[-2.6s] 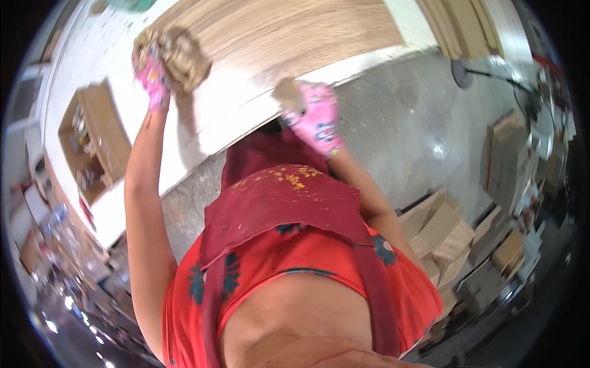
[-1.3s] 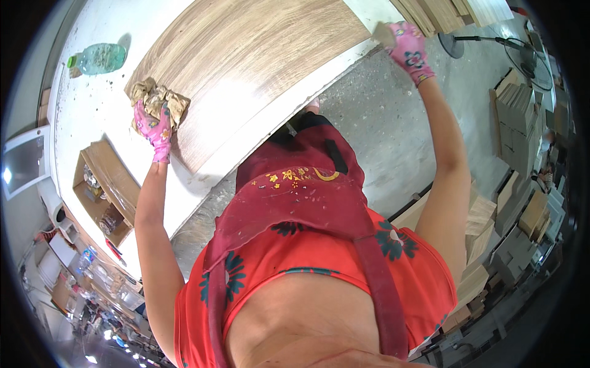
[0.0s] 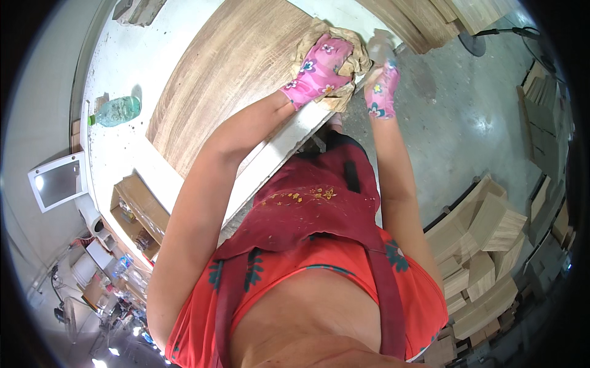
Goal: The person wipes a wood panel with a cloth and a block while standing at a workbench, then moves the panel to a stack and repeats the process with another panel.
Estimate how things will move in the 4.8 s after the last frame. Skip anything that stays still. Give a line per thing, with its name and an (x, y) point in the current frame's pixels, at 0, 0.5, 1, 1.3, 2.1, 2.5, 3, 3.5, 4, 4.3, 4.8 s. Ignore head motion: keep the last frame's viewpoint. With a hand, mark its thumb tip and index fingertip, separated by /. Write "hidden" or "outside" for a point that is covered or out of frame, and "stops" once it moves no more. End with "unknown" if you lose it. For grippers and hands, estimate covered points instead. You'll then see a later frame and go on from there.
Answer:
crumpled beige cloth: (339, 66) (355, 55) (300, 10) outside (343, 63) (245, 1) (185, 92) (215, 48) (208, 61) (178, 122) (253, 5)
sanding block: (380, 48) (260, 118) (252, 102) (251, 102) (251, 103) (264, 101) (265, 95) stops
left hand: (351, 77)/(352, 47) (366, 59)/(372, 36) (314, 8)/outside outside (353, 58)/(367, 42) outside (187, 91)/(184, 83) (220, 41)/(214, 26) (213, 55)/(205, 41) (185, 116)/(175, 103) outside
right hand: (386, 57)/(384, 50) (269, 129)/(263, 104) (258, 115)/(252, 89) (256, 116)/(250, 91) (257, 114)/(249, 90) (270, 113)/(260, 87) (269, 104)/(265, 81) stops

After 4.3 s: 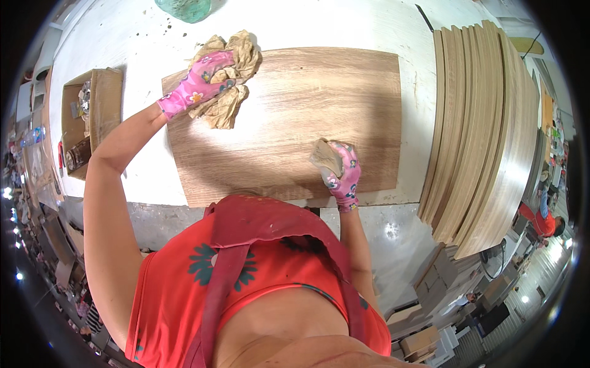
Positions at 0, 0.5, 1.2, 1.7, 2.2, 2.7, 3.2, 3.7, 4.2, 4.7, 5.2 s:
wood-grain panel: (290, 121) (290, 121) (290, 121) (290, 121) (285, 121) (281, 148) (279, 155) (295, 131) (305, 122) (323, 116) (307, 120)
crumpled beige cloth: (224, 78) (385, 73) (178, 88) (196, 172) (191, 155) (188, 153) (184, 134) (134, 141) (82, 166) (238, 278) (430, 268)
sanding block: (325, 156) (324, 159) (336, 157) (340, 154) (398, 119) (386, 177) (383, 211) (452, 214) (451, 231) (446, 219) (453, 221)
left hand: (236, 81)/(241, 58) (398, 73)/(399, 63) (184, 85)/(178, 67) (200, 176)/(186, 161) (175, 157)/(168, 147) (175, 146)/(171, 133) (164, 122)/(170, 116) (106, 138)/(107, 125) (67, 184)/(52, 166) (223, 275)/(245, 274) (446, 260)/(460, 255)
right hand: (324, 170)/(333, 144) (321, 170)/(332, 147) (335, 166)/(344, 142) (339, 156)/(348, 139) (394, 117)/(405, 116) (387, 178)/(392, 177) (385, 213)/(390, 210) (446, 225)/(454, 204) (452, 242)/(463, 221) (442, 216)/(453, 200) (441, 209)/(458, 207)

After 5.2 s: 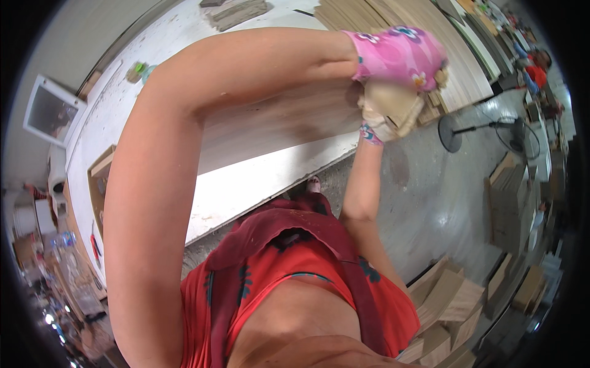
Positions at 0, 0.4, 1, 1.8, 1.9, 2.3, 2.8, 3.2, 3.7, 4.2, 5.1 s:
wood-grain panel: (272, 115) (249, 134) (273, 102) (305, 119) (296, 107) (255, 131) (283, 116) (272, 120) (283, 118) (261, 124) (261, 129)
crumpled beige cloth: (398, 101) (339, 111) (121, 161) (158, 153) (157, 155) (154, 165) (141, 165) (111, 166) (173, 134) (364, 92) (364, 80)
sanding block: (421, 97) (424, 92) (429, 85) (154, 134) (136, 140) (225, 111) (457, 103) (442, 92) (435, 94) (423, 94) (410, 90)
left hand: (395, 81)/(398, 68) (361, 94)/(374, 78) (114, 164)/(106, 147) (135, 153)/(129, 148) (137, 155)/(133, 151) (136, 164)/(127, 159) (136, 161)/(126, 154) (109, 170)/(95, 169) (169, 135)/(175, 109) (403, 81)/(412, 65) (391, 67)/(393, 55)
right hand: (392, 89)/(407, 81) (408, 85)/(416, 78) (425, 87)/(426, 80) (159, 160)/(153, 107) (144, 163)/(134, 120) (224, 132)/(242, 93) (452, 100)/(462, 94) (439, 104)/(438, 88) (442, 120)/(445, 101) (424, 104)/(432, 90) (383, 88)/(400, 67)

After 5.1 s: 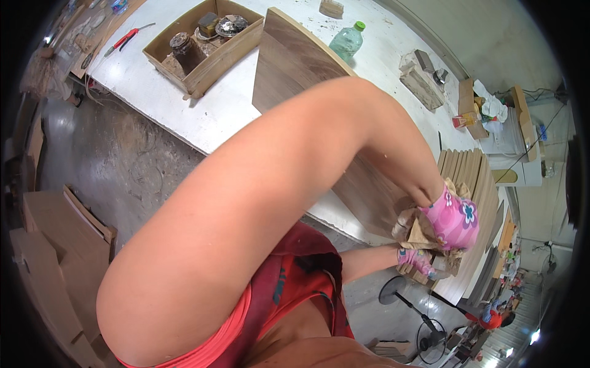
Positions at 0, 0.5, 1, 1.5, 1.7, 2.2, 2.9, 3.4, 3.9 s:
wood-grain panel: (355, 170) (349, 168) (339, 172) (343, 168) (360, 167) (344, 148) (316, 169) (316, 157) (316, 157)
crumpled beige cloth: (431, 230) (427, 231) (417, 236) (400, 192) (358, 123) (242, 59) (210, 144) (287, 161) (315, 158)
sanding block: (444, 265) (446, 266) (442, 266) (444, 259) (447, 266) (448, 263) (405, 264) (375, 217) (232, 155)
left hand: (449, 244)/(456, 240) (448, 248)/(458, 245) (437, 227)/(450, 224) (410, 208)/(424, 211) (351, 118)/(378, 120) (222, 32)/(232, 24) (203, 131)/(203, 124) (297, 166)/(304, 158) (309, 190)/(320, 174)
right hand: (439, 251)/(453, 250) (438, 247)/(451, 246) (432, 246)/(444, 246) (440, 257)/(444, 252) (440, 265)/(442, 261) (444, 267)/(446, 258) (402, 274)/(405, 255) (399, 206)/(403, 198) (234, 164)/(237, 143)

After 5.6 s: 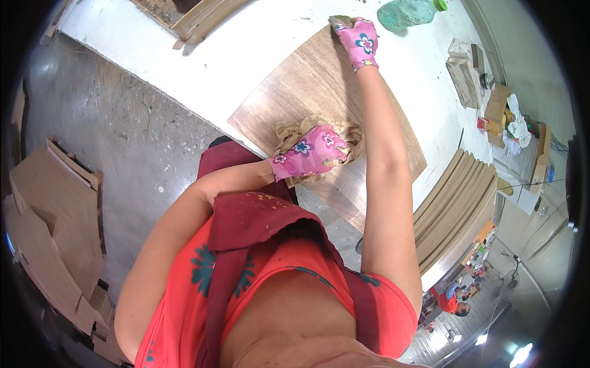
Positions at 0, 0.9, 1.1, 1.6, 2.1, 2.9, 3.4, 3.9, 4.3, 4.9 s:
crumpled beige cloth: (315, 143) (305, 142) (313, 142) (377, 164) (360, 158) (366, 158) (366, 160) (364, 158) (364, 155) (365, 151)
sanding block: (341, 23) (331, 18) (365, 65) (341, 32) (421, 159) (422, 163) (386, 202) (348, 243) (341, 220) (324, 201)
left hand: (332, 166)/(342, 157) (324, 166)/(337, 158) (324, 162)/(336, 154) (361, 177)/(372, 176) (361, 178)/(373, 178) (358, 173)/(371, 175) (362, 171)/(373, 172) (364, 164)/(375, 162) (367, 159)/(378, 158) (367, 155)/(379, 156)
right hand: (337, 24)/(353, 23) (330, 22)/(340, 24) (355, 67)/(367, 68) (345, 39)/(349, 46) (418, 155)/(419, 158) (423, 169)/(428, 167) (381, 203)/(392, 200) (344, 243)/(354, 244) (334, 219)/(348, 226) (315, 203)/(334, 206)

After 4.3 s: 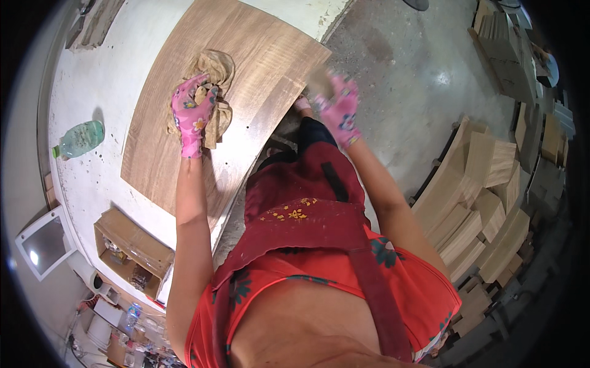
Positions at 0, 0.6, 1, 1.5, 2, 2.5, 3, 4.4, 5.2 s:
crumpled beige cloth: (208, 97) (205, 96) (171, 160) (175, 175) (169, 165) (199, 200) (238, 149) (303, 34) outside
sanding block: (319, 85) (284, 122) (275, 139) (262, 153) (250, 167) (350, 22) (308, 22) hidden (222, 108)
left hand: (213, 88)/(207, 75) (210, 88)/(205, 75) (179, 149)/(164, 136) (181, 161)/(166, 152) (180, 160)/(165, 149) (207, 208)/(192, 182) (250, 172)/(248, 138) (317, 34)/(326, 6) outside
right hand: (317, 96)/(329, 71) (287, 134)/(291, 105) (284, 149)/(269, 129) (215, 232)/(214, 229) (264, 170)/(245, 159) (351, 26)/(349, 11) (306, 20)/(308, 11) (233, 123)/(216, 106) (234, 119)/(215, 97)

